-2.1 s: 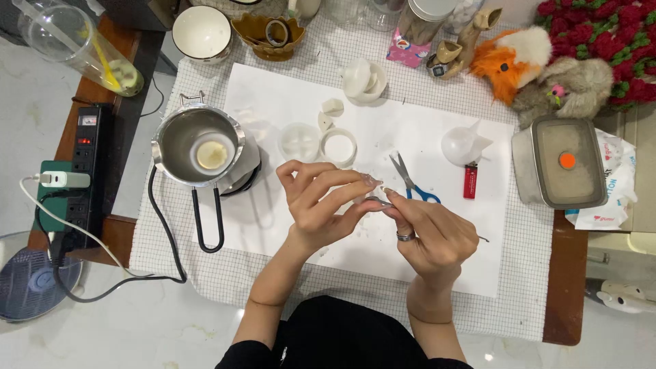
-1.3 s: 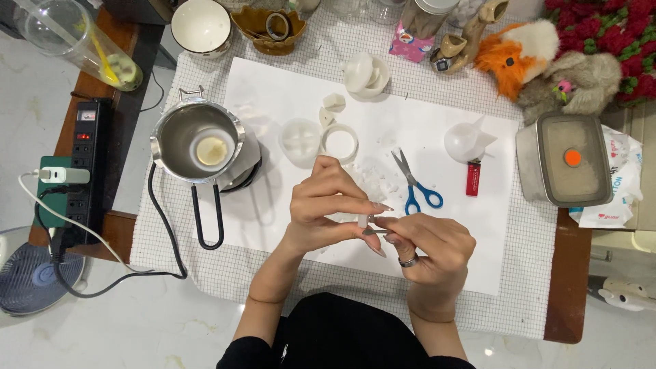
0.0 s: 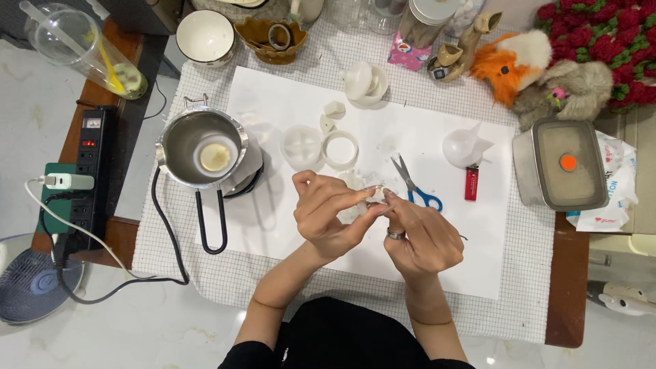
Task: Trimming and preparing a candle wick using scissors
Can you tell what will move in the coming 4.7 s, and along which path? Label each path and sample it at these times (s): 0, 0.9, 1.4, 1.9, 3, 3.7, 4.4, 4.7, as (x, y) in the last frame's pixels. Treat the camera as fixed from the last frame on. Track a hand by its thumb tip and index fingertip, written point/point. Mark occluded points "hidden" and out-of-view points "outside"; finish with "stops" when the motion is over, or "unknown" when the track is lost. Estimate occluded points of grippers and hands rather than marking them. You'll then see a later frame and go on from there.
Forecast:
small white wax piece: (375, 196) (382, 219) (364, 212) (364, 202) (373, 202) (371, 197) (366, 212) (364, 216)
thin metal carving tool: (385, 205) (396, 223) hidden hidden (402, 214) (414, 207) (386, 221) (385, 221)
left hand: (382, 203)/(374, 193) (392, 224)/(390, 209) (376, 213)/(370, 201) (371, 201)/(364, 188) (387, 212)/(386, 181) (383, 212)/(381, 187) (381, 224)/(376, 204) (379, 223)/(373, 208)
right hand: (387, 201)/(385, 198) (393, 220)/(393, 216) (376, 211)/(376, 205) (374, 202)/(371, 204) (404, 213)/(406, 197) (404, 205)/(408, 185) (389, 220)/(386, 214) (392, 217)/(387, 213)

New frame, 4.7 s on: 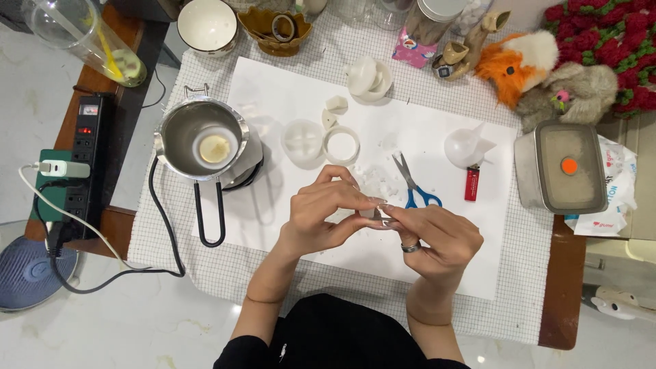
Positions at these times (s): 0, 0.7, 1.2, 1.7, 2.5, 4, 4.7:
small white wax piece: (367, 213) (379, 214) (381, 212) (377, 206) (387, 205) (373, 200) (379, 207)
thin metal carving tool: (387, 219) (397, 216) (400, 212) (397, 218) (398, 212) (388, 206) (398, 212)
left hand: (382, 221)/(377, 205) (387, 220)/(385, 212) (391, 213)/(392, 203) (389, 218)/(388, 194) (389, 209)/(383, 200) (388, 210)/(381, 189) (393, 219)/(394, 199)
right hand: (394, 215)/(390, 211) (404, 210)/(399, 209) (410, 200)/(402, 199) (404, 210)/(400, 208) (403, 205)/(397, 201) (386, 210)/(389, 200) (408, 208)/(405, 203)

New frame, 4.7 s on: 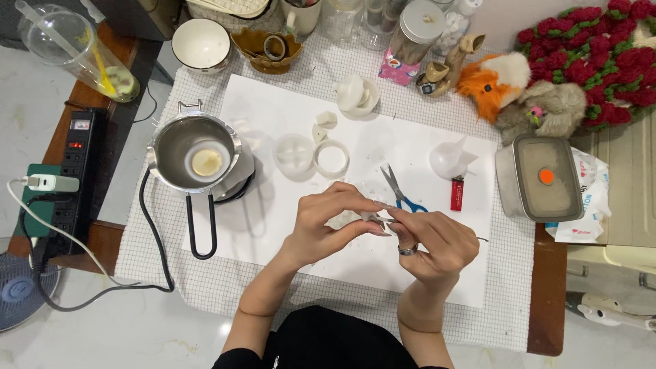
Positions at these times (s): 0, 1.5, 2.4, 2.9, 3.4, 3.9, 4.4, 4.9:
small white wax piece: (368, 216) (374, 225) (367, 216) (371, 225) (372, 230) (371, 236) (373, 241) (377, 239)
thin metal carving tool: (386, 221) (393, 223) (409, 220) (392, 224) (384, 237) (385, 242) (384, 242) (388, 237)
left hand: (382, 228)/(381, 208) (380, 228)/(391, 219) (377, 232)/(382, 200) (382, 239)/(382, 219) (378, 248)/(381, 222) (378, 250)/(380, 228) (381, 256)/(384, 233) (383, 253)/(387, 231)
right hand: (395, 217)/(393, 212) (394, 216)/(391, 217) (396, 220)/(410, 213) (394, 225)/(390, 221) (388, 238)/(379, 233) (386, 239)/(379, 234) (387, 241)/(382, 237) (390, 236)/(385, 231)

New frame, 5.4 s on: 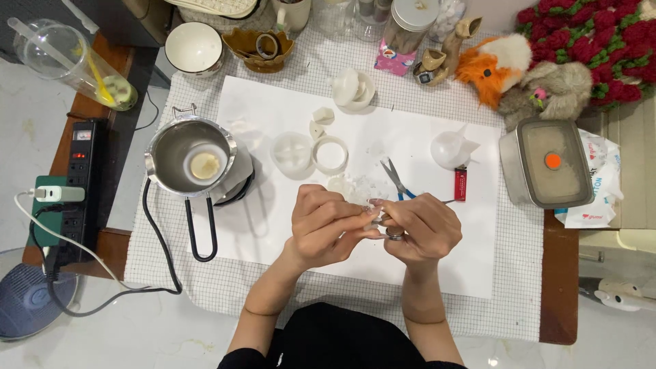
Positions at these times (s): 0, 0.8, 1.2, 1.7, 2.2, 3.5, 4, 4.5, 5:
small white wax piece: (372, 219) (357, 213) (352, 217) (352, 221) (354, 222) (351, 209) (360, 228) (347, 212) (346, 224)
thin metal carving tool: (382, 218) (374, 221) (374, 225) (370, 226) (376, 231) (370, 215) (375, 224) (365, 219) (367, 227)
left hand: (379, 231)/(375, 215) (361, 222)/(366, 200) (358, 230)/(361, 207) (355, 237)/(359, 213) (358, 237)/(362, 217) (359, 222)/(356, 196) (369, 243)/(370, 217) (352, 228)/(353, 201) (352, 242)/(354, 215)
right hand: (384, 224)/(380, 212) (377, 220)/(373, 214) (378, 226)/(372, 214) (374, 226)/(368, 215) (385, 232)/(370, 223) (375, 215)/(368, 210) (380, 223)/(373, 214) (369, 218)/(358, 216) (371, 226)/(362, 217)

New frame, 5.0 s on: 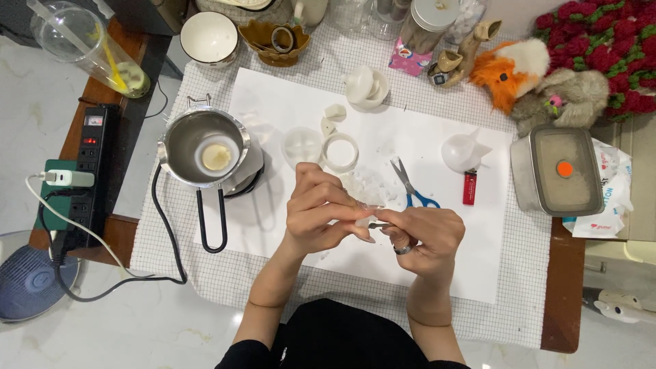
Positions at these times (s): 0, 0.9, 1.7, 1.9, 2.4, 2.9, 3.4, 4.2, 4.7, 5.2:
small white wax piece: (362, 221) (369, 223) (366, 222) (369, 224) (374, 214) (362, 213) (367, 229) (362, 205) (364, 215) (362, 205)
thin metal carving tool: (381, 225) hidden (383, 227) (383, 223) (381, 223) (379, 222) (386, 225) (378, 213) (379, 218) (379, 212)
left hand: (368, 239)/(370, 212) (372, 235)/(379, 215) (371, 236)/(375, 212) (376, 239)/(379, 215) (377, 225)/(381, 205) (358, 224)/(367, 203) (369, 241)/(376, 221) (360, 213)/(372, 195) (362, 229)/(371, 209) (361, 216)/(374, 196)
right hand: (385, 224)/(376, 215) (384, 223)/(371, 223) (387, 226)/(381, 215) (386, 225)/(381, 212) (388, 219)/(383, 238) (382, 224)/(375, 207) (385, 227)/(377, 216) (381, 214)/(373, 205) (382, 218)/(375, 208) (384, 211)/(379, 205)

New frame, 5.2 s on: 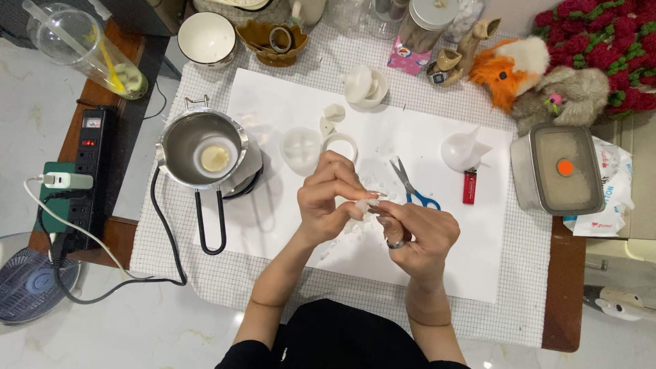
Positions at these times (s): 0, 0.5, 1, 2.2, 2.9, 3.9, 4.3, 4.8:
left hand: (360, 217)/(374, 196) (371, 231)/(378, 207) (359, 200)/(374, 187) (371, 218)/(375, 194) (375, 221)/(377, 198) (371, 203)/(369, 185) (370, 201)/(361, 195) (370, 205)/(363, 210)
right hand: (384, 212)/(379, 205) (388, 219)/(382, 210) (387, 208)/(372, 228) (389, 212)/(387, 207) (386, 209)/(382, 204) (392, 212)/(386, 187) (390, 213)/(375, 193) (380, 213)/(369, 194)

